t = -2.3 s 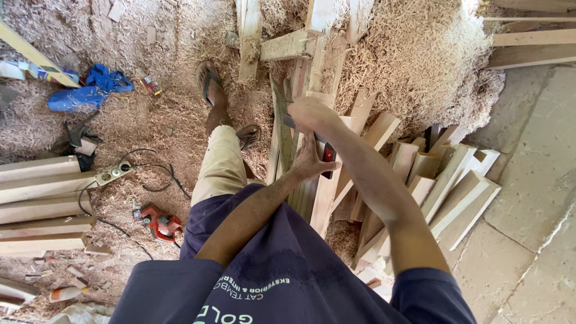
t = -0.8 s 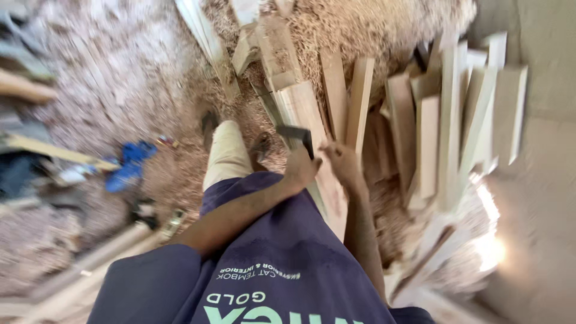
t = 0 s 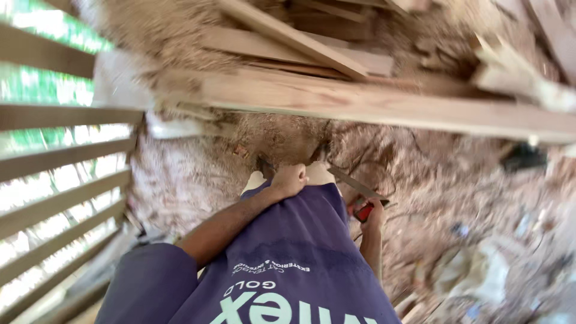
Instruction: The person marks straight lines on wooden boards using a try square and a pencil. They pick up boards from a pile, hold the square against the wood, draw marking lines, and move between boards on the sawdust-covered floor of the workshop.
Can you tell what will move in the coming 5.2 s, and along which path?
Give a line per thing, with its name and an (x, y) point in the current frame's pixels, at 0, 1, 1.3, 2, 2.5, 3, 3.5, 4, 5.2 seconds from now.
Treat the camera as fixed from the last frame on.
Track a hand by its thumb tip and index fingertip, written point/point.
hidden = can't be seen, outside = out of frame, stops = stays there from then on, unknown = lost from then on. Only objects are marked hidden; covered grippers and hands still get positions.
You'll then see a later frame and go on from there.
try square with steel blade and red-black handle: (362, 191) (432, 209) (432, 211) (433, 218) (557, 171) (525, 105) (532, 107) (529, 114) (532, 106)
long planed wooden board: (387, 104) (372, 100) (439, 43) (562, 31) stops
left hand: (307, 178)/(302, 176) (365, 121)/(377, 82) (517, 62)/(528, 30) (384, 134)/(407, 106) (431, 133)/(440, 99) (495, 155)/(523, 120) (501, 152)/(526, 120) stops
right hand: (370, 195)/(367, 194) (437, 212)/(434, 217) (396, 220)/(388, 220) (433, 220)/(429, 216) (531, 185)/(527, 184) (517, 138)/(515, 150) (522, 139)/(522, 149) (531, 141)/(518, 147) (548, 141)/(538, 146)

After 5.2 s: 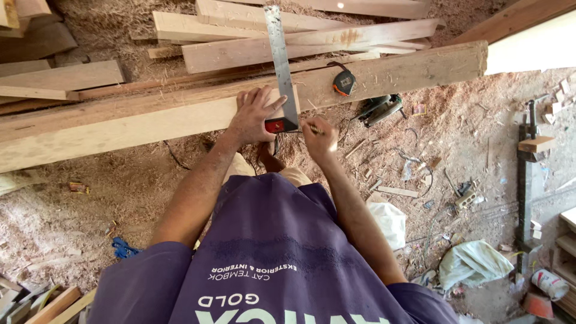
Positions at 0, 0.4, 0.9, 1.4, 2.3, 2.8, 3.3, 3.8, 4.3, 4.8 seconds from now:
try square with steel blade and red-black handle: (283, 76) (265, 77) (275, 78) (276, 79) (280, 79) (281, 78) (278, 79) (255, 84) (263, 85) (265, 86)
yellow and black striped pencil: (314, 129) hidden hidden hidden (310, 109) (307, 85) (295, 116) (278, 121) (284, 123) (286, 122)
left hand: (272, 140)/(285, 98) (274, 146)/(274, 100) (274, 142)/(273, 100) (273, 141)/(272, 101) (273, 143)/(279, 98) (276, 142)/(282, 99) (276, 143)/(278, 101) (265, 147)/(262, 100) stops
right hand: (304, 115)/(304, 121) (276, 118)/(267, 122) (285, 116)/(278, 120) (286, 116)/(279, 120) (300, 104)/(298, 103) (301, 82)/(302, 91) (287, 118)/(281, 121) (269, 123)/(263, 127) (275, 122)/(269, 122) (276, 121)/(270, 123)

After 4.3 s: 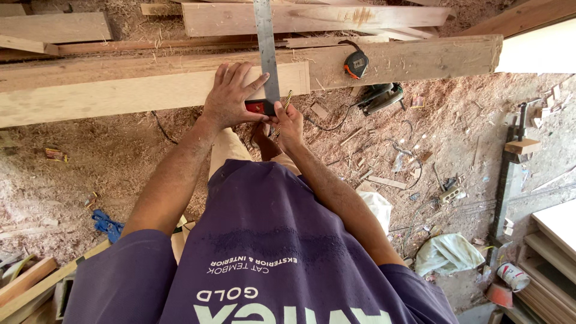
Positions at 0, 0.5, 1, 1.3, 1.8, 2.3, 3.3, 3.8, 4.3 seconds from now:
yellow and black striped pencil: (287, 102) (288, 101) (309, 88) (304, 88) (293, 71) (302, 99) (280, 113) (279, 113) (278, 122)
right hand: (278, 100)/(271, 100) (279, 99)/(271, 101) (311, 84)/(306, 87) (298, 84)/(295, 83) (290, 57)/(294, 73) (294, 84)/(292, 96) (275, 98)/(266, 98) (274, 98)/(265, 99) (280, 97)/(270, 102)

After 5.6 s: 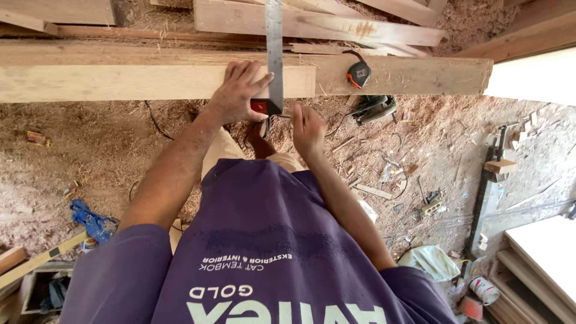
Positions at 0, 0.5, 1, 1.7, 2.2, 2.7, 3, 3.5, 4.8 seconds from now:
try square with steel blade and red-black handle: (275, 58) (280, 61) (41, 75) outside outside outside outside outside outside
yellow and black striped pencil: (286, 116) (305, 106) (129, 53) outside outside outside outside outside outside
left hand: (264, 124)/(272, 74) (262, 87)/(259, 77) (50, 119)/(51, 118) outside outside outside outside outside outside
right hand: (299, 104)/(295, 113) (314, 106)/(309, 104) (123, 39)/(126, 48) outside outside outside outside outside outside

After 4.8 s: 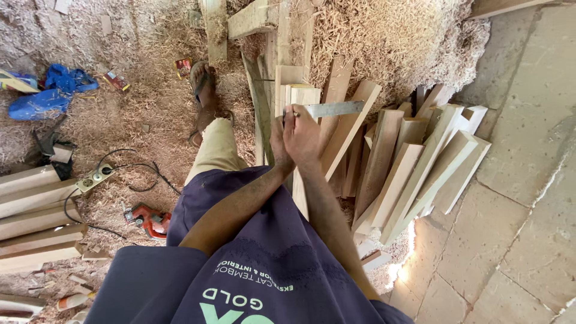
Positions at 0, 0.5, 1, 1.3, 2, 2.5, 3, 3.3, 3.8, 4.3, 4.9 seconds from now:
try square with steel blade and red-black handle: (320, 110) (316, 120) (316, 116) (316, 116) (308, 117) (305, 117) (311, 116) (312, 116) (316, 134) stops
yellow and black striped pencil: (293, 112) (348, 134) (338, 131) (338, 121) (322, 108) (318, 112) (337, 111) (330, 110) (344, 140) (341, 137) (334, 133)
left hand: (292, 120)/(291, 117) (297, 132)/(289, 128) (298, 128)/(291, 126) (298, 128)/(291, 124) (299, 127)/(292, 126) (299, 127)/(292, 126) (299, 127)/(291, 125) (298, 127)/(291, 123) (299, 146)/(292, 144) stops
right hand: (294, 115)/(296, 112) (355, 130)/(347, 131) (347, 127)/(338, 129) (349, 117)/(338, 120) (329, 103)/(320, 107) (317, 107)/(314, 107) (345, 104)/(335, 112) (338, 110)/(327, 110) (346, 138)/(342, 134) (344, 133)/(339, 132) (335, 128)/(328, 132)

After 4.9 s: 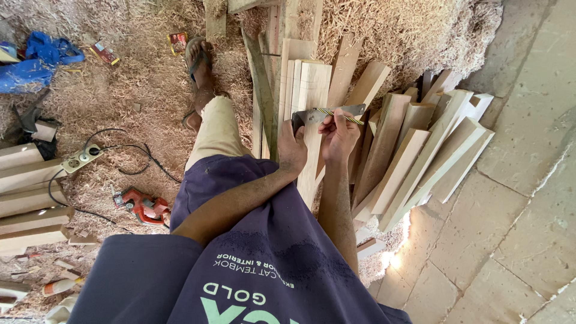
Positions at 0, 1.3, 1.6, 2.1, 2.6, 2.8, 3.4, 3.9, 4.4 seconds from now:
try square with steel blade and red-black handle: (319, 115) (317, 114) (312, 115) (314, 117) (314, 117) (315, 117) (307, 116) (311, 118) (293, 162)
yellow and black striped pencil: (340, 116) (349, 112) (322, 112) (343, 134) (341, 133) (341, 132) (317, 110) (331, 110) (319, 148)
left hand: (303, 127)/(296, 126) (299, 128)/(289, 124) (294, 127)/(288, 126) (289, 131)/(281, 126) (290, 130)/(282, 128) (291, 130)/(283, 127) (291, 130)/(284, 127) (292, 130)/(285, 129) (297, 156)/(301, 147)
right hand: (341, 111)/(334, 114) (338, 107)/(335, 108) (313, 111)/(309, 112) (342, 129)/(336, 132) (340, 128)/(335, 130) (340, 126)/(334, 129) (316, 106)/(312, 109) (322, 104)/(317, 109) (312, 149)/(306, 154)

